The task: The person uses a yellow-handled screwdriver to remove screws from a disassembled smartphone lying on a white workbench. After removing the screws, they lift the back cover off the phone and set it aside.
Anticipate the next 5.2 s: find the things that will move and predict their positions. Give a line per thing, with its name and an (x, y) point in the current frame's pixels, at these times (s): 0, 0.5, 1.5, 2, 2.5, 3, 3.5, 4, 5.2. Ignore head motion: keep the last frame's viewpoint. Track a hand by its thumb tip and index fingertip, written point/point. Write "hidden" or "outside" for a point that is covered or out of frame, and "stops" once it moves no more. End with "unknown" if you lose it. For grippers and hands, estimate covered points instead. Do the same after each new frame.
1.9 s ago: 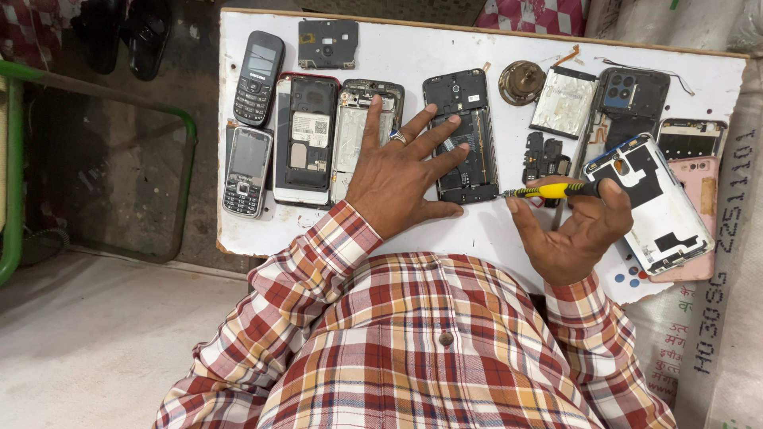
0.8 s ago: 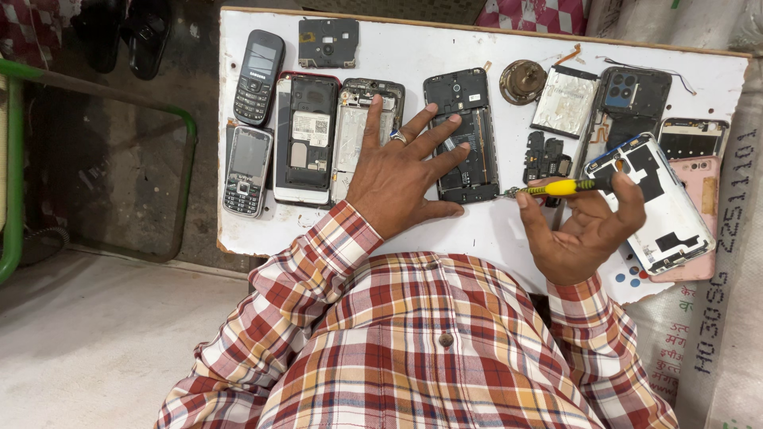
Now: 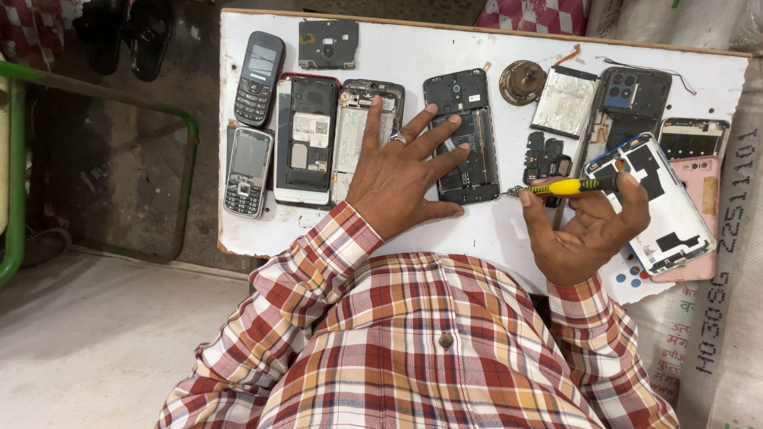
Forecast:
yellow-handled screwdriver: (565, 187) (583, 253) hidden hidden (565, 190) (567, 194) (565, 195) (581, 190) (569, 205)
left hand: (461, 220)/(465, 153) (488, 273)/(495, 216) (454, 243)/(472, 209) (464, 236)/(467, 184) (471, 239)/(471, 182) (467, 239)/(467, 182) (466, 237)/(466, 181) (467, 235)/(467, 177) (482, 234)/(478, 215)
right hand: (530, 190)/(620, 171) (534, 259)/(556, 239) (519, 206)/(538, 187) unknown

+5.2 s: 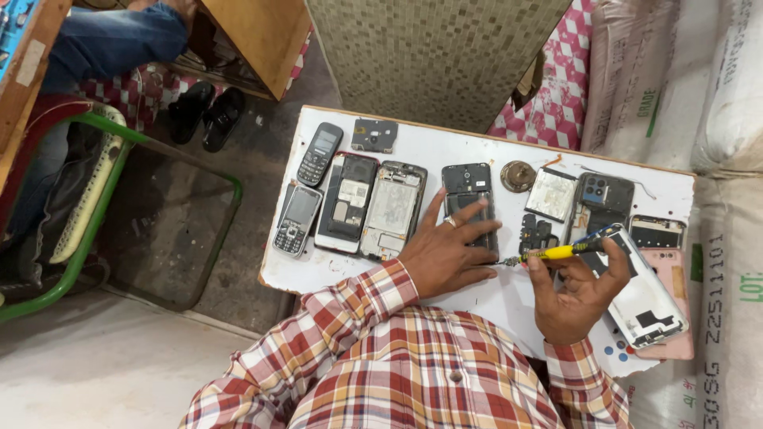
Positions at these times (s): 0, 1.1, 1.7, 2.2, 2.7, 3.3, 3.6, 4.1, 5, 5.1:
yellow-handled screwdriver: (559, 251) (552, 259) (561, 251) (568, 244) (554, 255) (540, 252) (542, 251) (535, 253) (517, 253) (518, 254)
left hand: (489, 278)/(486, 263) (495, 286)/(485, 276) (499, 289)/(494, 273) (491, 283)/(484, 255) (457, 273)/(465, 225) (460, 280)/(467, 239) stops
right hand: (533, 252)/(602, 225) (530, 265)/(598, 236) (539, 260)/(601, 234) (545, 253)/(610, 232) (537, 261)/(601, 250) (525, 258)/(583, 247) (526, 256)/(583, 246) (523, 257)/(575, 246) (500, 262)/(540, 240) (494, 260)/(544, 242)

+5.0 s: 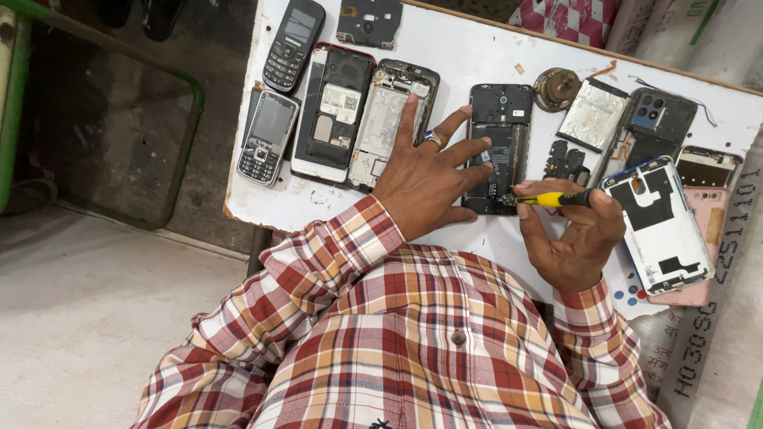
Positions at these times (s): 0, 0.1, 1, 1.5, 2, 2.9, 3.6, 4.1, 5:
right hand: (522, 206)/(589, 188) (515, 203)/(594, 190) (519, 199)/(593, 187) (516, 202)/(595, 189) (518, 203)/(599, 189) (519, 200)/(601, 182) (518, 209)/(595, 187) (521, 211)/(594, 183) (527, 214)/(607, 190)

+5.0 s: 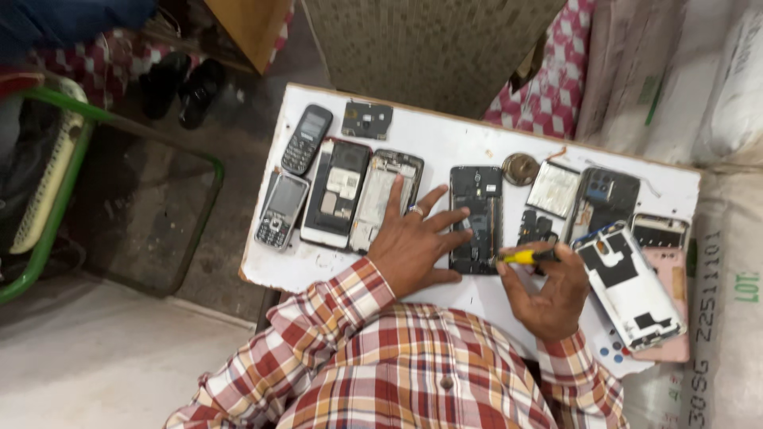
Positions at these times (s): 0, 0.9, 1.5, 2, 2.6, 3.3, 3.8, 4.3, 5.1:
yellow-handled screwdriver: (525, 256) (528, 259) (532, 252) (549, 249) (540, 247) (537, 247) (536, 245) (533, 247) (533, 251)
right hand: (503, 263)/(560, 240) (500, 255)/(566, 230) (501, 256)/(566, 223) (518, 251)/(594, 229) (512, 254)/(581, 231) (512, 251)/(580, 229) (511, 250)/(579, 227) (508, 254)/(572, 230) (508, 254)/(573, 235)

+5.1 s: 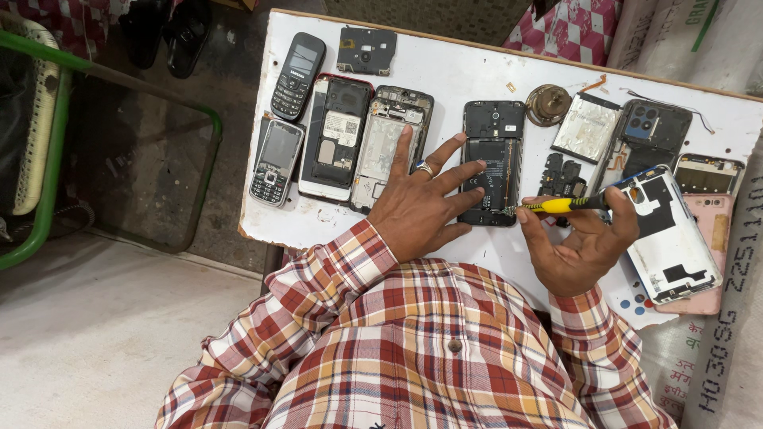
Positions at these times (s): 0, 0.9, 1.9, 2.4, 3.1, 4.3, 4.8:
yellow-handled screwdriver: (557, 206) (563, 204) (568, 203) (569, 197) (539, 216) (533, 219) (542, 214)
left hand: (468, 235)/(475, 203) (468, 235)/(476, 203) (508, 243)/(487, 224) (464, 237)/(466, 205) stops
right hand: (528, 209)/(606, 188) (534, 210)/(617, 189) (542, 210)/(624, 185) (542, 203)/(622, 175) (518, 216)/(580, 201) (510, 222)/(570, 204) (517, 222)/(583, 198)

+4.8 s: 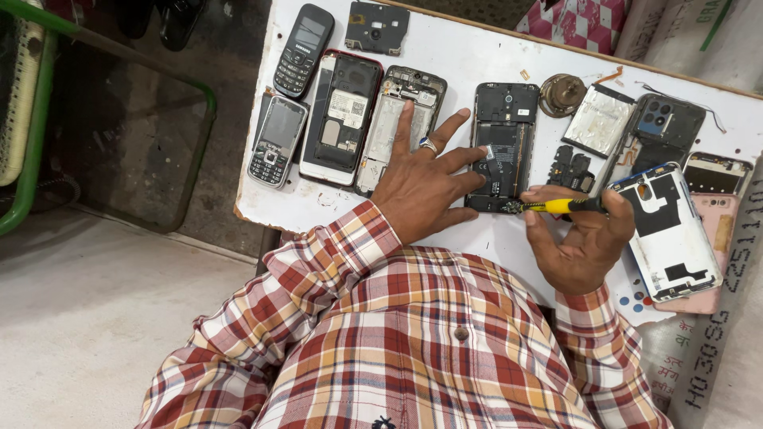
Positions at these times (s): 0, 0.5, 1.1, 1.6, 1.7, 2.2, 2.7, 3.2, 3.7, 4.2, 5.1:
yellow-handled screwdriver: (558, 206) (557, 209) (564, 201) (556, 202) (559, 204) (558, 207) (562, 203) (568, 198) (575, 196) (571, 193) (579, 193)
left hand: (474, 221)/(474, 193) (473, 220)/(474, 192) (474, 220)/(475, 192) (474, 220)/(474, 192) (474, 221)/(475, 191) (473, 221)/(474, 193) (473, 221)/(474, 193) (473, 222)/(474, 192) (474, 221)/(476, 190) (473, 221)/(475, 190) (266, 106)/(281, 98)
right hand: (529, 214)/(605, 190) (523, 207)/(600, 194) (536, 206)/(614, 179) (524, 211)/(599, 184) (525, 214)/(601, 185) (523, 212)/(602, 194) (530, 209)/(610, 190) (533, 207)/(616, 178) (540, 206)/(630, 178) (538, 202)/(624, 176) (544, 198)/(634, 163)

